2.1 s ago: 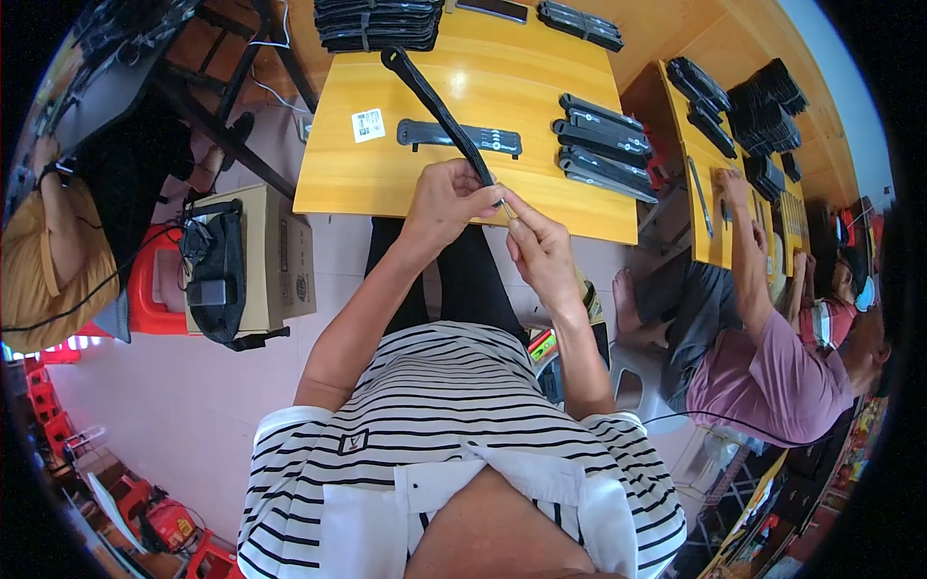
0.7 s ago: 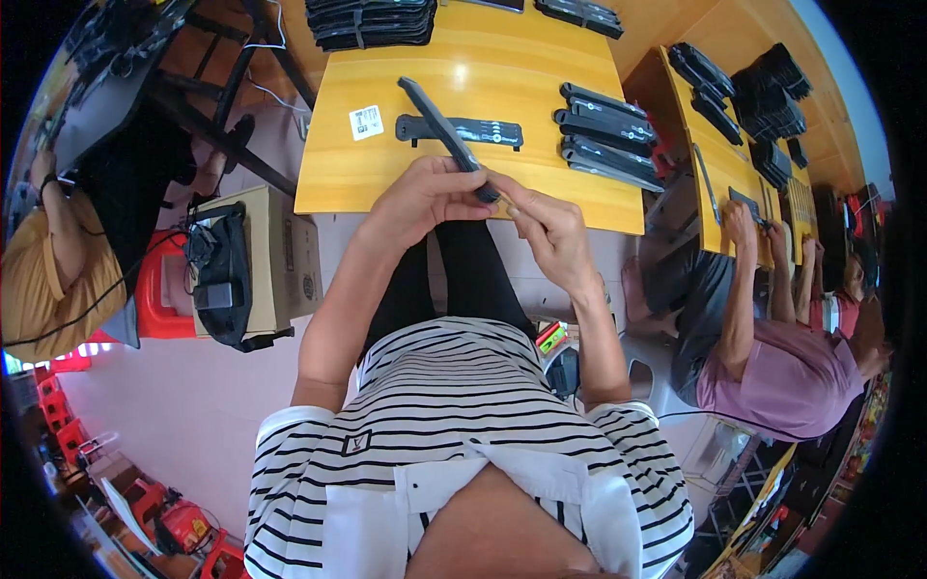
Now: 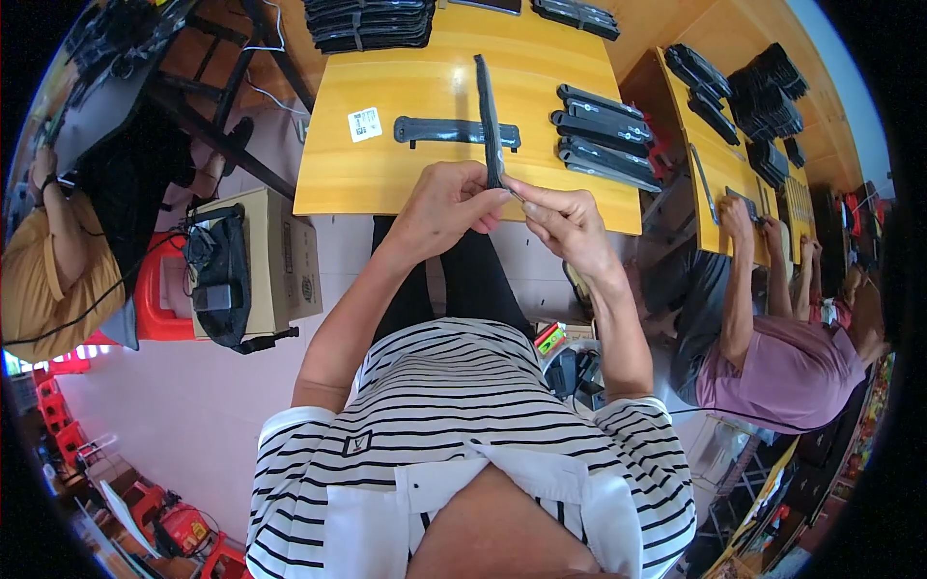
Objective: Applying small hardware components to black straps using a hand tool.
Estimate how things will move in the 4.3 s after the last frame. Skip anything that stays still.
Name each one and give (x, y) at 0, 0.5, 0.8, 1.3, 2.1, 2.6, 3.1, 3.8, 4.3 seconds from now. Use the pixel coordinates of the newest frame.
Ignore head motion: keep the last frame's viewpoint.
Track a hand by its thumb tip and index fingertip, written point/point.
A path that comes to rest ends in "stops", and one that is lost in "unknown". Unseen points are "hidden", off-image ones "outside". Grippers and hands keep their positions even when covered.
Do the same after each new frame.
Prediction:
bunch of black hook-and-loop straps: (488, 123) (495, 132) (517, 137) (476, 98) (463, 86) (483, 88) (482, 101) (343, 142) (343, 142)
black strap with white logo: hidden hidden hidden (489, 107) (481, 90) (509, 58) (546, 20) (560, 70) (495, 175)
small orange-handled awl: (527, 207) (551, 197) (537, 166) (514, 122) (514, 108) (521, 60) (559, 6) (630, 27) (606, 186)
left hand: (506, 190)/(500, 198) (499, 178)/(493, 198) (508, 184)/(498, 204) (483, 113)/(482, 139) (469, 115)/(473, 138) (466, 124)/(465, 149) (433, 180)/(434, 206) (350, 187)/(360, 221) (466, 174)/(500, 172)
right hand: (528, 205)/(509, 179) (518, 193)/(516, 177) (517, 180)/(524, 195) (503, 91)/(510, 108) (500, 69)/(496, 77) (519, 24)/(517, 25) outside outside (588, 158)/(573, 154)

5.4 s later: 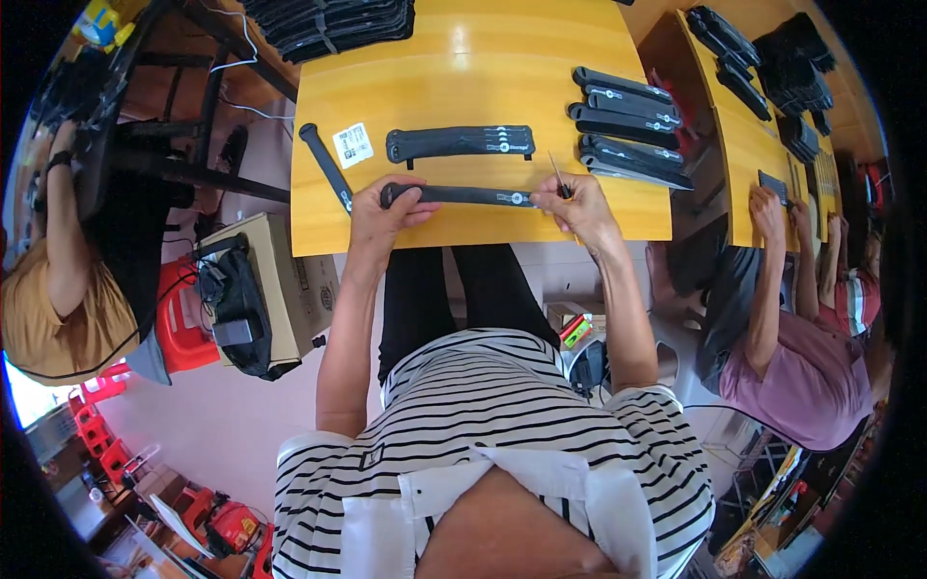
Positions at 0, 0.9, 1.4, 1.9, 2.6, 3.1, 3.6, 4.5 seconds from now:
black strap with white logo: (463, 195) (465, 153) (465, 154) stops
small orange-handled awl: (563, 190) (561, 156) (558, 153) (554, 153) (552, 149) (551, 147) (550, 147) (518, 171)
left hand: (418, 188)/(422, 181) (407, 152)/(404, 154) (405, 152)/(398, 152) (404, 151)/(397, 153) (403, 152)/(396, 153) (404, 151)/(397, 153) (404, 150)/(395, 153) (496, 193)/(475, 140)
right hand: (535, 193)/(539, 199) (533, 148)/(536, 157) (530, 148)/(536, 158) (529, 148)/(536, 160) (529, 149)/(536, 161) (527, 148)/(537, 160) (526, 147)/(536, 160) (513, 168)/(512, 147)

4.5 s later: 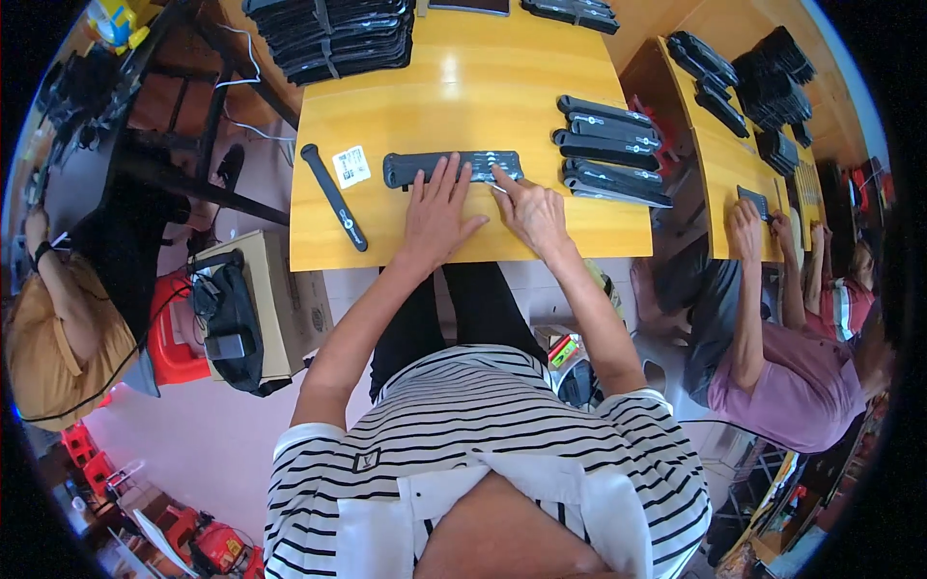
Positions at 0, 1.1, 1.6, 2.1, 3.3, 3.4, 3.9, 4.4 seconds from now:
bunch of black hook-and-loop straps: (333, 197) (328, 196) (307, 219) (262, 238) (240, 269) (243, 285) (303, 345) (261, 268)
small orange-handled awl: (504, 193) (366, 238) (405, 258) (382, 265) (381, 267) (381, 264) (403, 298) (405, 266)
left hand: (483, 214)/(465, 164) (327, 271)/(329, 263) (346, 233)/(361, 225) (305, 236)/(316, 217) (329, 246)/(317, 229) (330, 248)/(319, 231) (353, 260)/(337, 246) (358, 250)/(348, 233)
right hand: (500, 190)/(499, 170) (359, 241)/(367, 218) (380, 253)/(370, 236) (395, 273)/(364, 235) (382, 269)/(355, 230) (383, 265)/(358, 228) (380, 262)/(359, 229) (397, 259)/(380, 234)

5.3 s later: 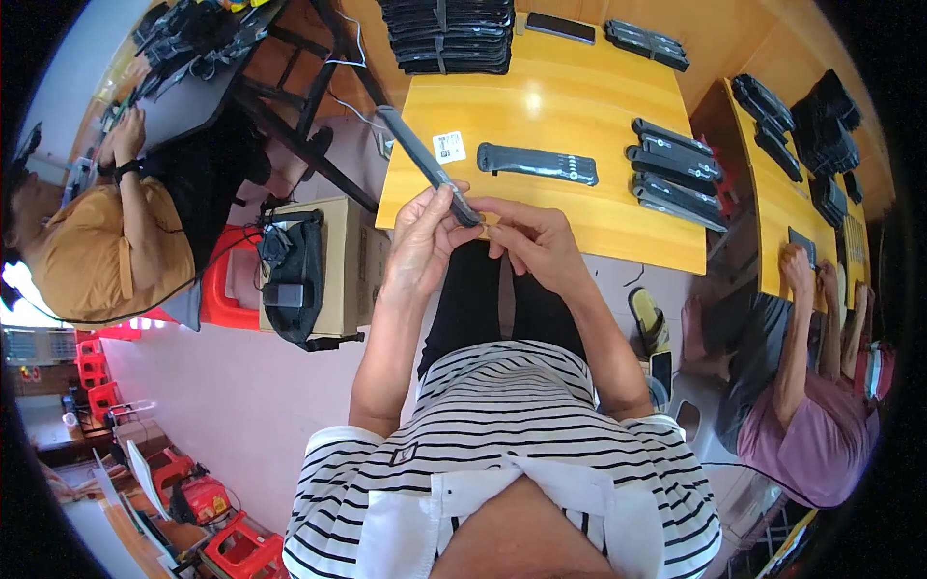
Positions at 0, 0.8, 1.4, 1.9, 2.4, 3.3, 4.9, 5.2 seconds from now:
bunch of black hook-and-loop straps: (427, 165) (440, 173) (492, 174) (543, 151) (553, 183) (428, 172) stops
black strap with white logo: hidden hidden hidden (543, 168) (623, 93) (621, 121) (508, 242) (525, 238)
small orange-handled awl: (490, 229) (496, 235) (524, 234) (571, 198) (650, 84) (715, 152) (615, 257) (624, 262)
left hand: (443, 188)/(466, 188) (478, 215)/(482, 236) (484, 223)/(486, 251) (523, 186)/(515, 216) (501, 239)/(484, 271) (438, 233)/(460, 268) (506, 227)/(530, 227) (505, 223)/(520, 223)
right hand: (491, 233)/(475, 203) (501, 228)/(480, 208) (495, 225)/(506, 225) (554, 147)/(563, 170) (661, 50)/(669, 65) (681, 130)/(676, 119) (590, 268)/(584, 252) (600, 249)/(595, 248)

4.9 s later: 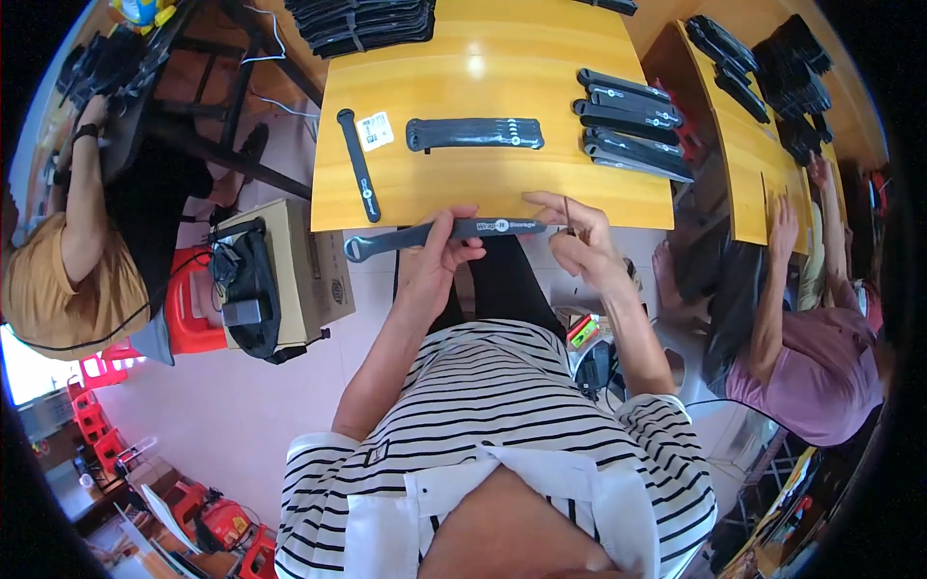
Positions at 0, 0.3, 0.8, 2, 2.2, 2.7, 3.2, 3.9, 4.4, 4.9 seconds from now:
black strap with white logo: (446, 230) (467, 219) (476, 158) (477, 142) (477, 143) (477, 143) (476, 144) (477, 144) (480, 145) (472, 145)
small orange-handled awl: (569, 230) (581, 231) (573, 161) (561, 146) (559, 145) (558, 145) (558, 147) (555, 144) (554, 141) (561, 139)
left hand: (442, 214)/(470, 208) (442, 207)/(459, 203) (413, 158)/(415, 160) (419, 141)/(412, 146) (419, 144)/(411, 148) (420, 144)/(412, 149) (418, 146)/(409, 151) (418, 143)/(406, 146) (418, 142)/(408, 148) (407, 144)/(393, 133)
right hand: (542, 246)/(533, 229) (552, 219)/(547, 219) (546, 157)/(549, 164) (541, 144)/(548, 150) (540, 144)/(547, 151) (540, 144)/(547, 150) (541, 145)/(547, 151) (542, 143)/(549, 148) (542, 142)/(546, 148) (551, 136)/(554, 136)

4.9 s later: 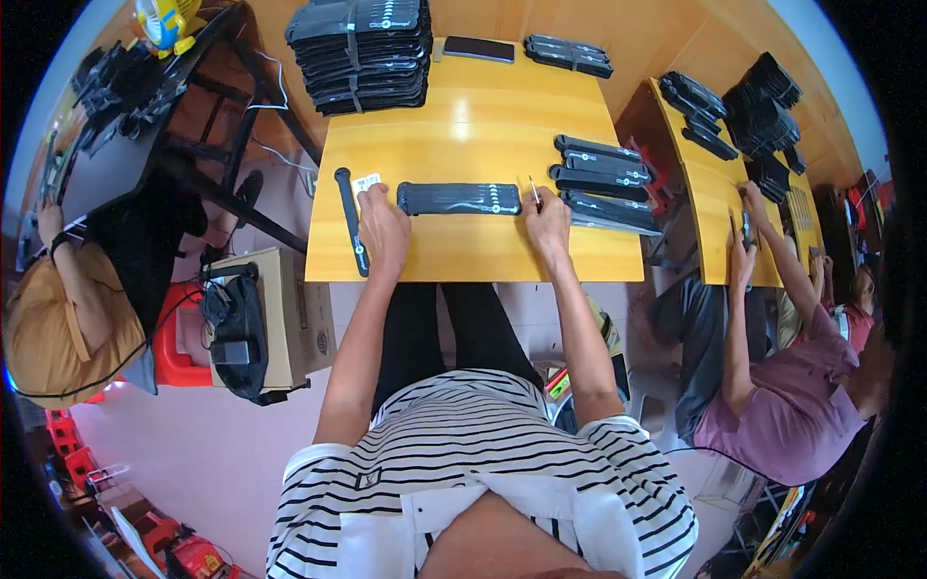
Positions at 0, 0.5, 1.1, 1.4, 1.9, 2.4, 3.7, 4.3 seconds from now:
bunch of black hook-and-loop straps: (352, 221) (352, 221) (352, 221) (352, 221) (352, 221) (352, 217) (307, 230) (286, 238)
small orange-handled awl: (537, 201) (504, 206) (488, 154) (477, 159) (480, 158) (534, 137) (416, 269) (406, 274)
left hand: (396, 205)/(383, 194) (481, 233)/(462, 187) (478, 236)/(456, 188) (478, 238)/(455, 190) (451, 228)/(415, 186) (371, 249)/(346, 237) (355, 241)/(364, 232) (362, 249)/(356, 232)
right hand: (528, 199)/(531, 199) (502, 208)/(501, 189) (490, 158)/(493, 153) (486, 165)/(488, 164) (488, 164)/(490, 165) (519, 143)/(519, 134) (426, 273)/(401, 246) (411, 280)/(388, 241)

